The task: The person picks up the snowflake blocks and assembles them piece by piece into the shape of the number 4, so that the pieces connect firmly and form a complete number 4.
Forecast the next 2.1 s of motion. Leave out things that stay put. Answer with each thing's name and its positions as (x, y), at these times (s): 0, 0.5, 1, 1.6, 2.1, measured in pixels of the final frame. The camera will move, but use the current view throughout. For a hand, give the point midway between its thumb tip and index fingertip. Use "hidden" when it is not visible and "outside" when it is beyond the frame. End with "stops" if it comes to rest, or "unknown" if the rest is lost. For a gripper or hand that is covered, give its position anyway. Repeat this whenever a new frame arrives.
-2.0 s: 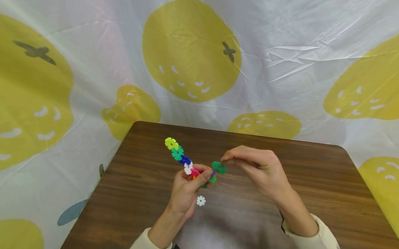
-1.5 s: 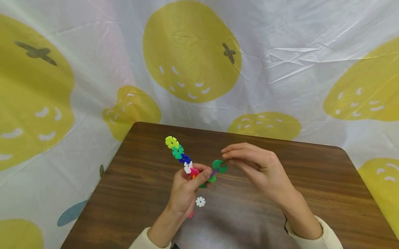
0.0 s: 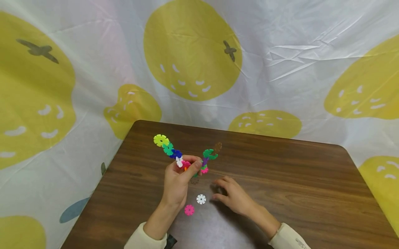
multicolored snowflake block assembly: (183, 164) (183, 164) (183, 164) (184, 172) (183, 172)
white snowflake block: (201, 199) (200, 199) (206, 199) (217, 194) (226, 186)
right hand: (214, 185) (201, 193) (208, 195) (217, 190) (227, 182)

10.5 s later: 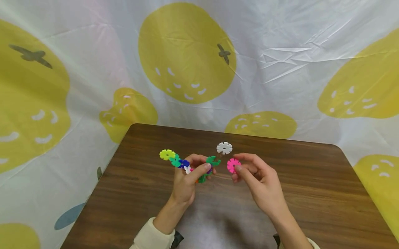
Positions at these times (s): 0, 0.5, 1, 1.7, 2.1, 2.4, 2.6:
brown snowflake block: (219, 155) (222, 156) (222, 156) (218, 156) (210, 153) stops
white snowflake block: (224, 148) (227, 149) (227, 150) (224, 149) (214, 145) stops
light pink snowflake block: (234, 165) (229, 165) (227, 166) (223, 166) (215, 162) stops
left hand: (211, 161) (213, 162) (215, 163) (211, 162) (204, 160) stops
right hand: (235, 160) (232, 160) (228, 161) (225, 160) (230, 153) (225, 161) (219, 169)

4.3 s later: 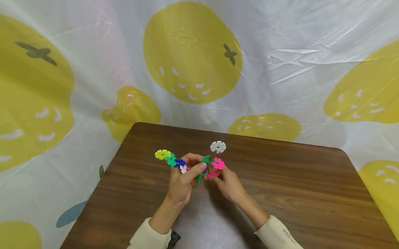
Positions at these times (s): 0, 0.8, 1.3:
deep pink snowflake block: (213, 174) (236, 164) (238, 170)
right hand: (212, 172) (236, 162) (239, 167)

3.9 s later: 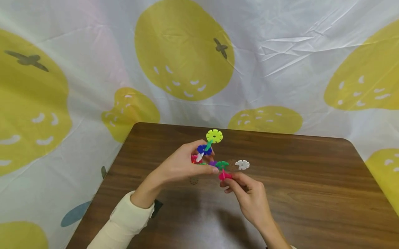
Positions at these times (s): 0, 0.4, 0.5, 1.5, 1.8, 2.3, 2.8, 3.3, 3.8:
multicolored snowflake block assembly: (201, 157) (201, 150) (201, 150) (200, 143) (201, 143) (187, 141) stops
brown snowflake block: (233, 165) (235, 161) (236, 160) (234, 154) (234, 156) (220, 149) stops
white snowflake block: (243, 165) (245, 161) (246, 160) (245, 155) (245, 157) (230, 149) stops
light pink snowflake block: (223, 173) (225, 169) (226, 168) (223, 161) (223, 162) (210, 156) stops
deep pink snowflake block: (226, 176) (226, 173) (227, 172) (223, 166) (223, 166) (210, 160) stops
left hand: (216, 161) (190, 134) (188, 135) (219, 149) (219, 150) (207, 148) (204, 146) stops
right hand: (225, 176) (226, 173) (226, 172) (222, 165) (221, 165) (235, 159) (223, 172) (205, 174) (194, 173)

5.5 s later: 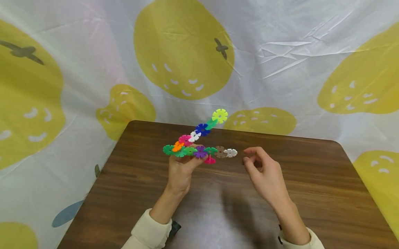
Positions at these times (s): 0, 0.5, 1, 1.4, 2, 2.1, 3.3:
multicolored snowflake block assembly: (188, 142) (189, 142) (199, 144) (202, 144) (203, 147) (203, 147) (194, 147)
brown snowflake block: (221, 151) (221, 152) (230, 154) hidden hidden hidden (222, 156)
white snowflake block: (231, 153) (231, 153) (238, 156) hidden hidden hidden (232, 156)
deep pink snowflake block: (210, 161) (211, 161) (219, 162) (222, 162) (222, 163) (222, 163) (212, 163)
brown snowflake block: (245, 158) (253, 153) (239, 147) (228, 146) (223, 147) (223, 147) (214, 148)
left hand: (205, 150) (207, 151) (215, 152) (218, 152) (217, 153) (217, 153) (208, 152)
right hand: (245, 155) (253, 149) (240, 145) (231, 145) (227, 147) (226, 147) (253, 141)

